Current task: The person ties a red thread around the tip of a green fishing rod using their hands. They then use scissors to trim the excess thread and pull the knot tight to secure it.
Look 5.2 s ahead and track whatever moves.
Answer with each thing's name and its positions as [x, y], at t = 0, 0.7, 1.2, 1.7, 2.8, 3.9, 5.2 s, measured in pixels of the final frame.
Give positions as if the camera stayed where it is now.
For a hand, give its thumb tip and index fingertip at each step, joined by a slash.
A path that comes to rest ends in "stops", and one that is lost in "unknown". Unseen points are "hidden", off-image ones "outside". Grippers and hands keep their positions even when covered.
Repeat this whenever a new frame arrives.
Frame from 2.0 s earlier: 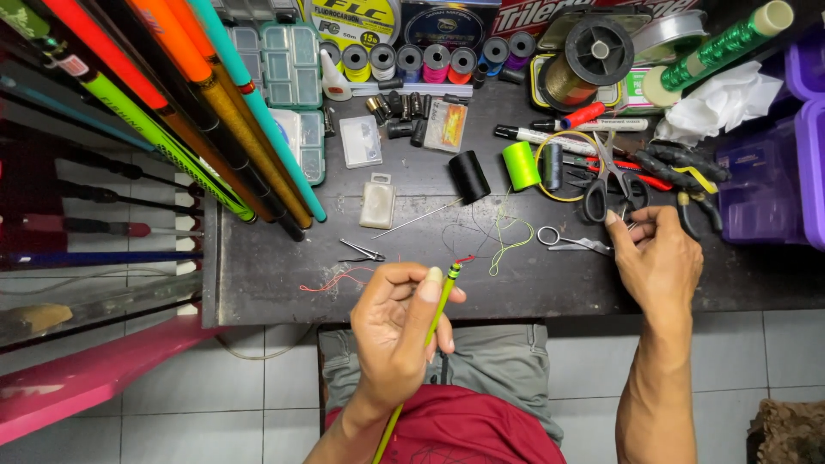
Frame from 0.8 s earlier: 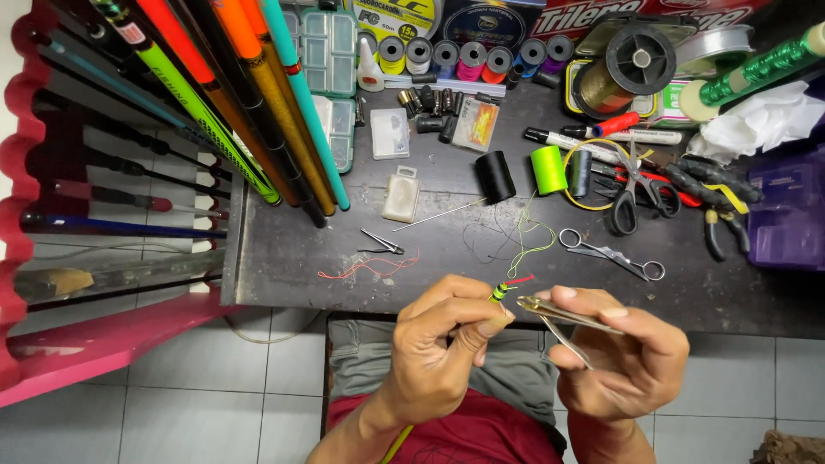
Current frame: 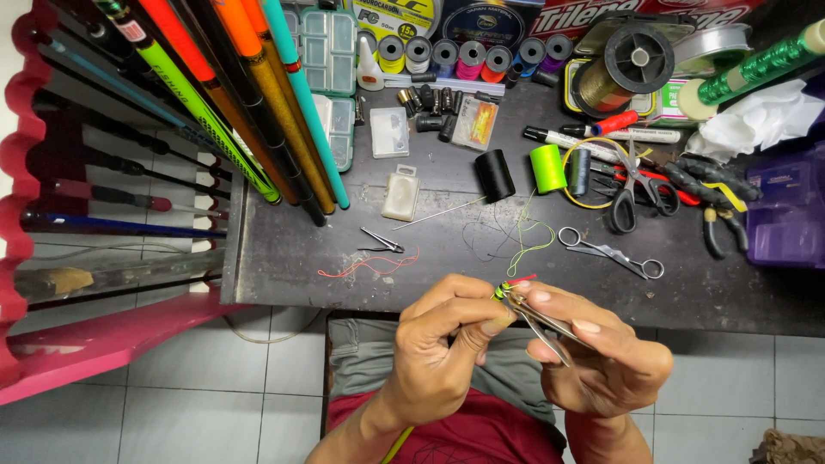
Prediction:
thin green fishing rod with red tip: [501, 294] [465, 249] [425, 365] [486, 284] [488, 281] [436, 318] [508, 277]
large silver nail clipper: [544, 325] [608, 295] [565, 292] [532, 306] [526, 310] [567, 244] [564, 250]
left hand: [496, 315]/[509, 321] [488, 257]/[494, 235] [483, 272]/[482, 227] [490, 299]/[489, 286] [490, 300]/[492, 284] [457, 224]/[470, 207] [499, 284]/[509, 307]
right hand: [543, 358]/[588, 333] [594, 324]/[655, 304] [552, 324]/[609, 297] [525, 336]/[573, 317] [520, 331]/[558, 317] [542, 240]/[572, 231] [524, 270]/[490, 263]

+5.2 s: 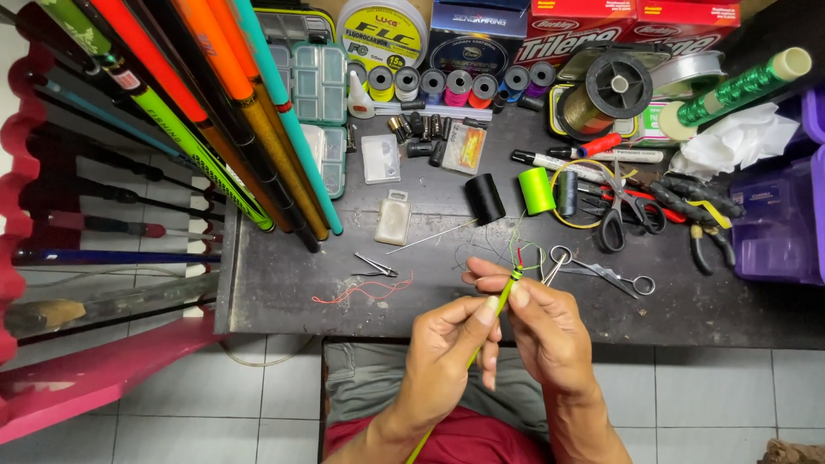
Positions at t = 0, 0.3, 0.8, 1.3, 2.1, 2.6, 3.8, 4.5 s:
thin green fishing rod with red tip: [500, 300] [497, 298] [455, 353] [463, 337] [510, 271] [551, 179] [552, 163] [534, 160]
left hand: [492, 308]/[503, 331] [501, 312]/[501, 296] [443, 307]/[442, 299] [349, 429]/[341, 452] [361, 425]/[347, 431] [446, 298]/[447, 292] [565, 184]/[543, 163] [548, 190]/[513, 172]
right hand: [516, 294]/[482, 287] [512, 287]/[481, 285] [513, 261]/[491, 271] [534, 239]/[511, 246] [669, 114]/[657, 109] [718, 18]/outside [656, 76]/[622, 64] [654, 75]/[598, 59]

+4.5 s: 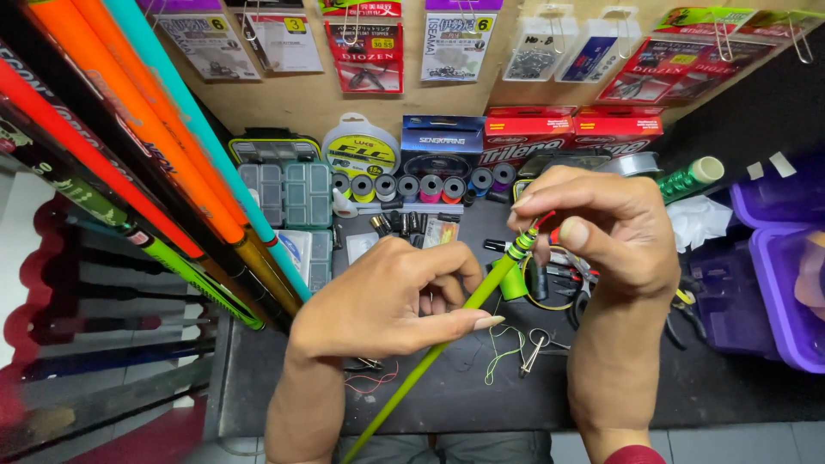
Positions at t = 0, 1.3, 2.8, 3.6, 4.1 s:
thin green fishing rod with red tip: [480, 294] [440, 306] [443, 312] [437, 308] [434, 320]
left hand: [492, 323]/[464, 303] [499, 235]/[497, 200] [484, 251]/[503, 191] [479, 251]/[500, 198] [483, 257]/[507, 203]
right hand: [564, 230]/[525, 207] [566, 152]/[547, 139] [511, 190]/[504, 183] [518, 172]/[514, 167] [531, 160]/[535, 131]

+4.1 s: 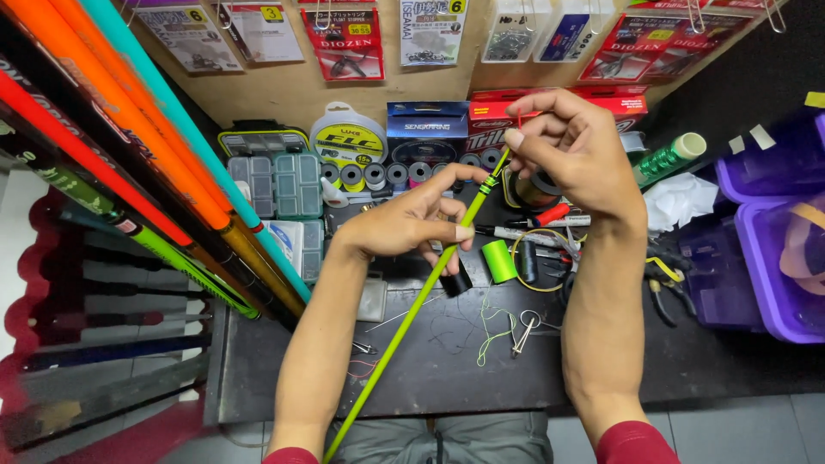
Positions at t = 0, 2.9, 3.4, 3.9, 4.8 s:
thin green fishing rod with red tip: [420, 299] [390, 397] [356, 421] [360, 441] [405, 367]
right hand: [511, 138]/[514, 109] [474, 282]/[471, 262] [413, 330]/[411, 308] [434, 331]/[429, 299] [446, 293]/[472, 256]

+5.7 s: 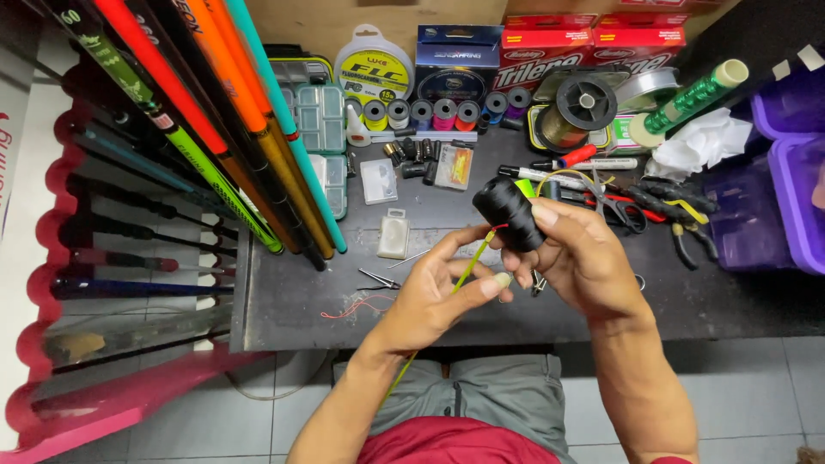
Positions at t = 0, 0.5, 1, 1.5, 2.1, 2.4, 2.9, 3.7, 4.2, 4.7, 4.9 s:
thin green fishing rod with red tip: [465, 275] [464, 278] [401, 336] [339, 416] [368, 416] [366, 413] [364, 404] [372, 395] [385, 353] [397, 326] [372, 324]
black thread spool: [508, 214] [515, 216] [540, 135] [500, 147] [510, 153] stops
neon green thread spool: [526, 188] [526, 188] [526, 188] [526, 188] [528, 201] [516, 209] [590, 207] [582, 205] stops
left hand: [500, 286]/[498, 228] [506, 303]/[516, 253] [442, 344]/[452, 373] [389, 422]/[408, 438] [416, 424]/[432, 439] [416, 418]/[433, 434] [415, 404]/[429, 425] [421, 391]/[439, 416] [428, 352]/[444, 377] [433, 326]/[443, 353] [413, 321]/[422, 352]
right hand: [539, 214]/[498, 208] [549, 203]/[492, 239] [548, 148]/[544, 122] [512, 158]/[509, 128] [521, 205]/[536, 178] [504, 221]/[520, 195] [580, 224]/[584, 193] [584, 221]/[582, 188] [570, 232]/[577, 185] [469, 332]/[421, 294] [461, 317]/[453, 320]

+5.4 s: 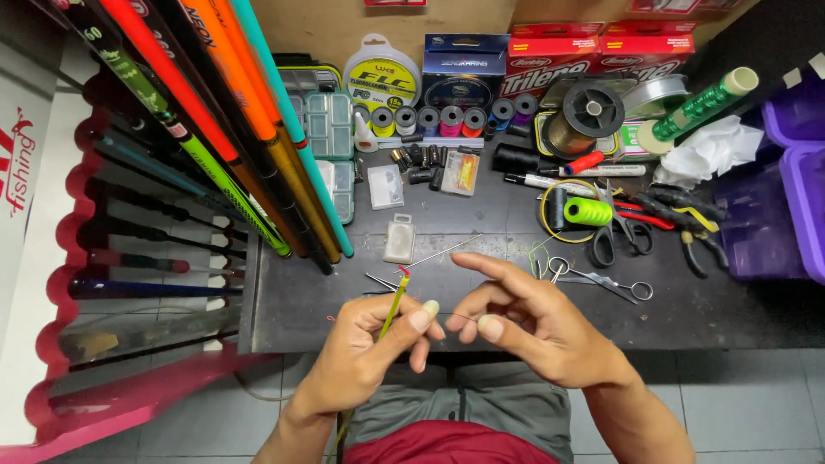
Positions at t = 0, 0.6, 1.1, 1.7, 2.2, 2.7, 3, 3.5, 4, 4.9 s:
thin green fishing rod with red tip: [389, 317] [433, 240] [473, 170] [487, 156] [475, 153] [485, 170] [489, 165] [508, 143] [506, 125] [513, 143]
left hand: [429, 312]/[439, 342] [426, 267]/[448, 242] [474, 195]/[476, 175] [512, 129]/[508, 119] [499, 139]/[473, 97] [510, 154]/[493, 115] [512, 151]/[506, 117] [514, 146]/[514, 113] [501, 146]/[510, 116] [511, 164]/[525, 136]
right hand: [483, 324]/[458, 259] [534, 243]/[528, 246] [595, 155]/[595, 59] [557, 125]/[593, 88] [540, 115]/[544, 118] [527, 130]/[526, 140] [527, 131]/[526, 136] [528, 133]/[532, 132] [537, 149]/[556, 81] [529, 138]/[531, 125]

